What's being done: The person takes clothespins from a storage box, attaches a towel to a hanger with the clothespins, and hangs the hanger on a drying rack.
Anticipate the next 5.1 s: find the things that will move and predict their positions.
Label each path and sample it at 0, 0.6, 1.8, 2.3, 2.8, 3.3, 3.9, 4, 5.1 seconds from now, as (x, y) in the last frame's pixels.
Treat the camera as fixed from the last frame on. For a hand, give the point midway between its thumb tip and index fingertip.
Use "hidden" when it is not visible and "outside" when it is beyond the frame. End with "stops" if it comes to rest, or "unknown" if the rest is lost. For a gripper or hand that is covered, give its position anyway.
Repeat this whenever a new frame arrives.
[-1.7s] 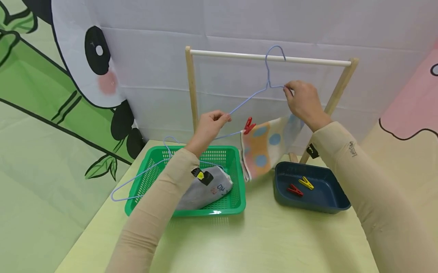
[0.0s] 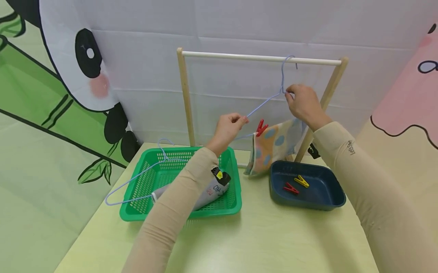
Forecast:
light blue wire hanger: (282, 93) (291, 95) (295, 95) stops
polka-dot towel: (274, 144) (279, 146) (281, 143) stops
red clothespin: (261, 128) (268, 129) stops
light blue wire hanger: (165, 161) (165, 161) (165, 161) (165, 161) (165, 161) (165, 161) (165, 161) (165, 161) (173, 156)
left hand: (242, 120) (250, 121) (240, 128) (212, 138) (190, 148) (173, 151) (162, 152) (162, 155) (163, 160)
right hand: (280, 94) (288, 95) (293, 95) (299, 116) (299, 140) (298, 157) (295, 169) (295, 170) (293, 178)

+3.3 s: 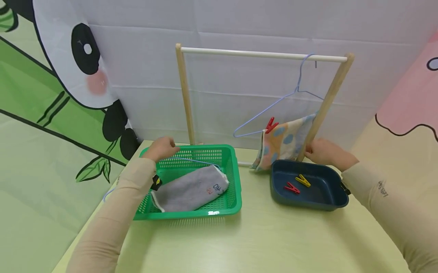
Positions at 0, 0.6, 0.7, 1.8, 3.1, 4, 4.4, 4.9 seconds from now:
light blue wire hanger: (174, 158) (174, 158) (174, 158) (170, 157) (175, 145) (174, 135) (177, 133) (183, 133)
grey towel: (191, 190) (191, 190) (191, 190) (191, 190) (191, 188) (192, 183) (192, 180) (194, 179)
yellow clothespin: (303, 180) (303, 180) (303, 180) (303, 180) (303, 182) (302, 179) (300, 178) (290, 168)
left hand: (172, 150) (162, 151) (161, 154) (162, 159) (167, 145) (169, 135) (173, 131) (177, 130)
right hand: (299, 157) (296, 168) (296, 170) (294, 178) (294, 182) (291, 178) (289, 175) (280, 172)

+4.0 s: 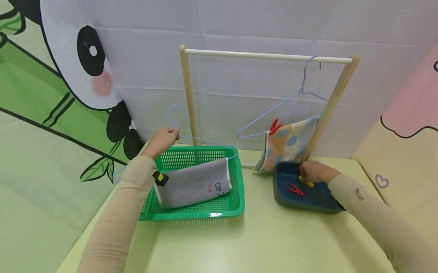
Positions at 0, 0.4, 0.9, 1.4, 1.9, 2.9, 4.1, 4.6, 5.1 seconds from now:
light blue wire hanger: (179, 136) (181, 133) (186, 132) (188, 129) (186, 124) (191, 122) (194, 125) stops
grey towel: (195, 184) (196, 181) (197, 180) (198, 178) (198, 176) (199, 176) (198, 178) stops
yellow clothespin: (306, 181) (304, 180) (294, 170) (286, 166) (278, 160) (252, 149) (239, 153) (238, 155) (237, 156)
left hand: (173, 135) (177, 132) (181, 131) (182, 127) (180, 122) (184, 121) (187, 123) stops
right hand: (295, 180) (292, 177) (284, 174) (276, 167) (268, 156) (245, 149) (234, 151) (231, 155) (230, 156)

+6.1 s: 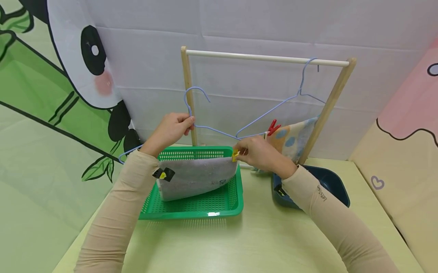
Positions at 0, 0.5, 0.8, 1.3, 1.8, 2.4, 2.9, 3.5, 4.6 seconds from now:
right hand: (228, 157) (233, 154) (239, 158) (255, 166) (270, 173) (282, 181) (283, 188) (283, 190) (280, 184)

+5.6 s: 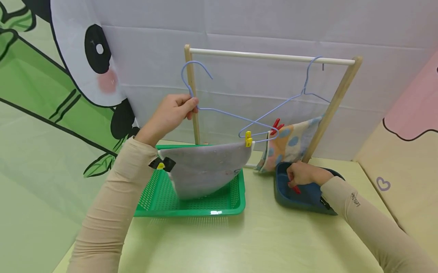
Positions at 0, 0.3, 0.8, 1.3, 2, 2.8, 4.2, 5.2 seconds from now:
light blue wire hanger: (198, 108) (201, 106) (211, 107) (222, 115) (232, 124) (237, 128) (238, 128) (241, 129)
grey towel: (206, 168) (210, 167) (216, 170) (223, 173) (229, 178) (226, 186) (224, 190) (223, 192)
yellow clothespin: (248, 140) (253, 136) (261, 134) (268, 138) (275, 142) (278, 142) stops
red clothespin: (296, 189) (296, 188) (295, 187) (289, 178) (266, 180) (241, 176) (220, 175) (216, 176)
left hand: (193, 107) (195, 105) (205, 106) (211, 118) (226, 127) (230, 132) (232, 133) (234, 134)
right hand: (283, 184) (283, 183) (283, 182) (280, 182) (259, 185) (234, 179) (217, 177) (210, 177)

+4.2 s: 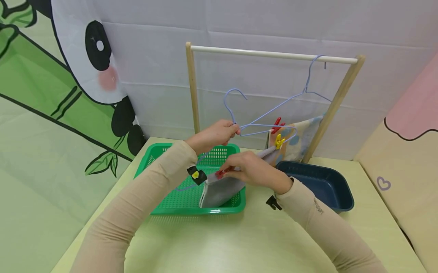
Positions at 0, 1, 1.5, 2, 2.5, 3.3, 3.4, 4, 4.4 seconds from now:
light blue wire hanger: (239, 127) (242, 128) (243, 128) (243, 129) (244, 129) (240, 127) (239, 127) (233, 118) (227, 115)
grey towel: (224, 189) (223, 190) (224, 190) (224, 191) (223, 191) (224, 184) (223, 182) (227, 171) (221, 168)
yellow clothespin: (279, 142) (280, 143) (281, 142) (281, 143) (281, 145) (279, 143) (277, 143) (270, 143) (265, 143)
red clothespin: (220, 174) (216, 174) (216, 174) (216, 175) (215, 174) (207, 166) (205, 164) (198, 153) (190, 149)
left hand: (233, 131) (235, 133) (236, 132) (236, 133) (237, 134) (234, 131) (232, 130) (227, 123) (221, 119)
right hand: (217, 176) (210, 176) (210, 176) (209, 177) (208, 175) (213, 167) (219, 163) (249, 124) (244, 121)

